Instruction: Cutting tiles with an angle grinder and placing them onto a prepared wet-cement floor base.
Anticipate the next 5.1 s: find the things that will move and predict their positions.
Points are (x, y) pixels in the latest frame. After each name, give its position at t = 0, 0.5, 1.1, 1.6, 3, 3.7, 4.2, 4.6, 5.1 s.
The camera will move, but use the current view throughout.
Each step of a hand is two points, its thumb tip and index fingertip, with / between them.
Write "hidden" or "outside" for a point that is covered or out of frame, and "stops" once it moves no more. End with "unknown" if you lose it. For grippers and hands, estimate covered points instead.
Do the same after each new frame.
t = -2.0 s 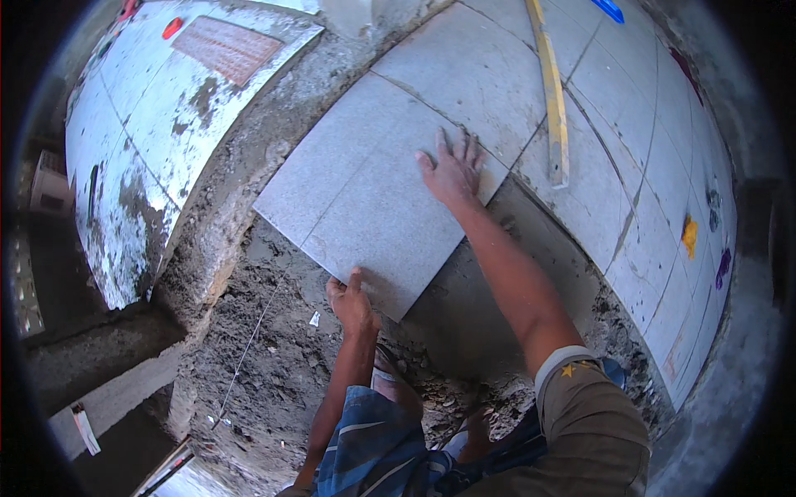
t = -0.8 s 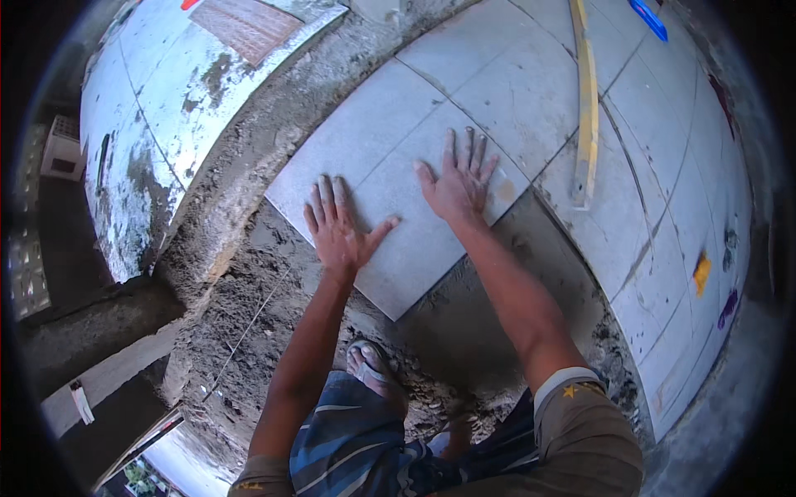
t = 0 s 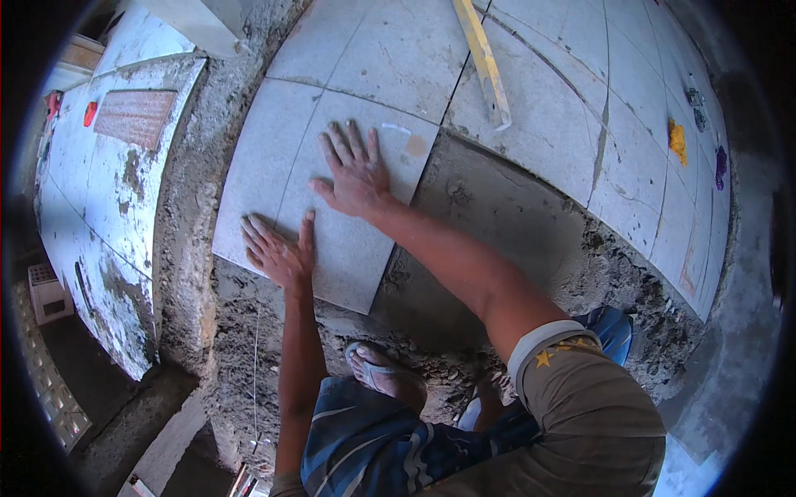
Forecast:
left hand: (310, 216)/(248, 217) (303, 214)/(248, 216) (305, 208)/(249, 210) (308, 206)/(252, 206) (306, 215)/(246, 197) (303, 219)/(246, 196) (304, 211)/(249, 188) (307, 215)/(246, 188) (309, 232)/(249, 200)
right hand: (313, 184)/(325, 134) (304, 194)/(315, 143) (306, 191)/(314, 143) (309, 190)/(318, 143) (254, 162)/(263, 119) (250, 173)/(259, 128) (247, 172)/(255, 128) (248, 172)/(258, 138) (263, 201)/(256, 166)

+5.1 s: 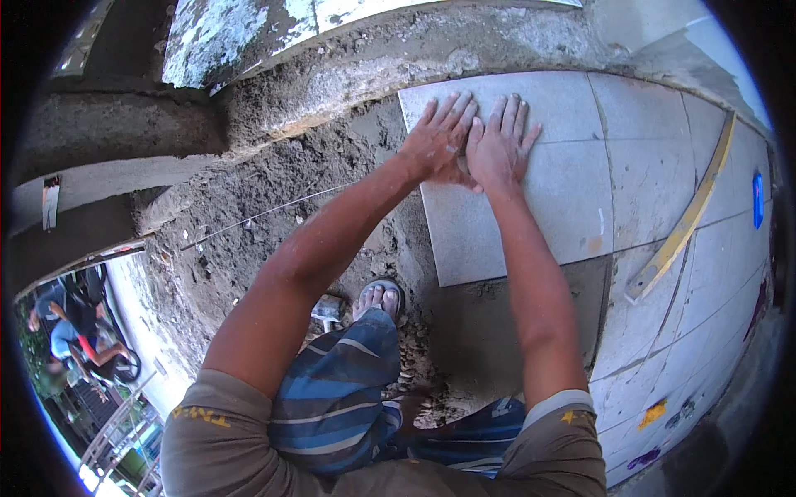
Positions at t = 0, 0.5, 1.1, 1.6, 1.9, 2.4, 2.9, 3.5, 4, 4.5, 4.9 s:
left hand: (474, 183)/(474, 107) (460, 151)/(459, 93) (445, 187)/(452, 102) (441, 176)/(454, 94) (445, 184)/(454, 95) (451, 183)/(456, 95) (459, 174)/(454, 95) (458, 179)/(456, 97) (464, 178)/(459, 95) (459, 174)/(455, 94) (457, 173)/(451, 92)
right hand: (479, 122)/(508, 99) (475, 117)/(496, 90) (454, 123)/(486, 98) (447, 124)/(475, 97) (478, 101)/(521, 87) (497, 86)/(549, 82) (490, 87)/(541, 81) (484, 86)/(534, 78) (485, 82)/(534, 71) (522, 80)/(572, 82) (516, 80)/(564, 81)

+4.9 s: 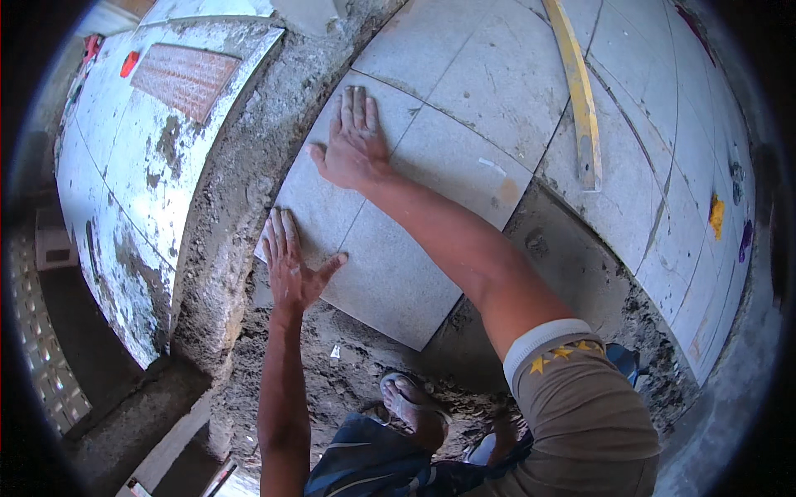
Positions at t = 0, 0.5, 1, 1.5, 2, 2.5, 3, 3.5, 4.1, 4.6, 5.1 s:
left hand: (349, 261)/(284, 212) (338, 259)/(278, 205) (341, 217)/(319, 171) (341, 201)/(322, 160) stops
right hand: (313, 143)/(345, 95) (358, 208)/(396, 157) (379, 260)/(409, 212) (381, 266)/(406, 220) (376, 267)/(401, 222) (373, 265)/(399, 221) (373, 264)/(399, 221) (368, 264)/(396, 221) (358, 276)/(387, 226) (362, 278)/(385, 226) (367, 273)/(391, 221)

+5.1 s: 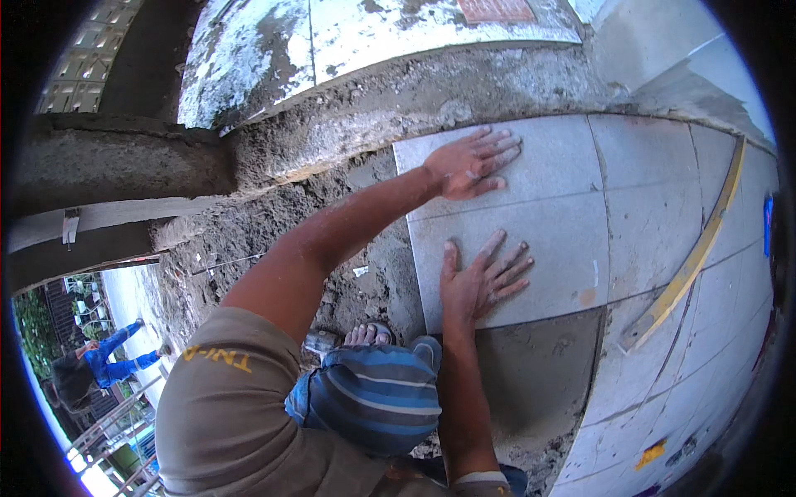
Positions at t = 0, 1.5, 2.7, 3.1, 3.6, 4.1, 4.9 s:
left hand: (503, 186)/(519, 150) (488, 181)/(506, 156) (490, 153)/(508, 135) (489, 150)/(504, 133) (488, 150)/(504, 131) (495, 153)/(512, 136) (503, 154)/(520, 138)
right hand: (453, 246)/(507, 234) (525, 132)/(565, 126) (503, 154)/(543, 131) (522, 138)/(562, 124) (538, 141)/(581, 123) (463, 203)/(516, 171) (452, 210)/(501, 183)

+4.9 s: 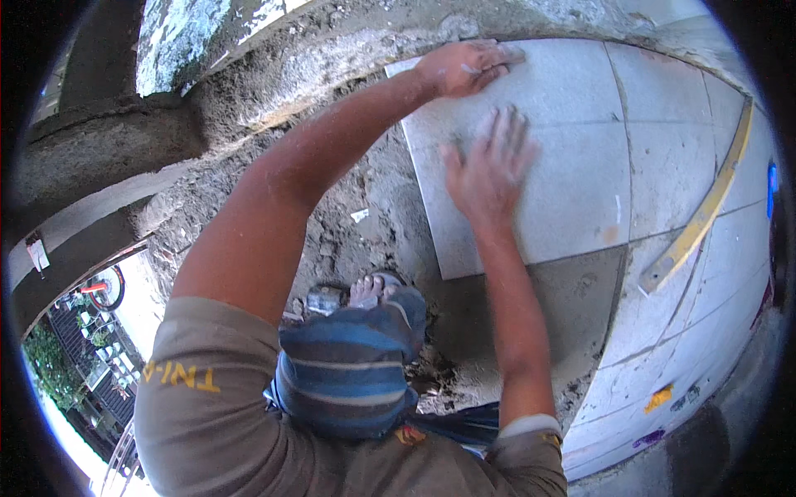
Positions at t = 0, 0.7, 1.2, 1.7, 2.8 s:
left hand: (501, 76)/(519, 60) (476, 74)/(493, 56) (488, 70)/(506, 53) (479, 68)/(493, 56) (482, 66)/(495, 52)
right hand: (452, 140)/(504, 107) (505, 97)/(569, 86) (510, 59)/(558, 51) (505, 104)/(565, 99) (479, 183)/(532, 169)

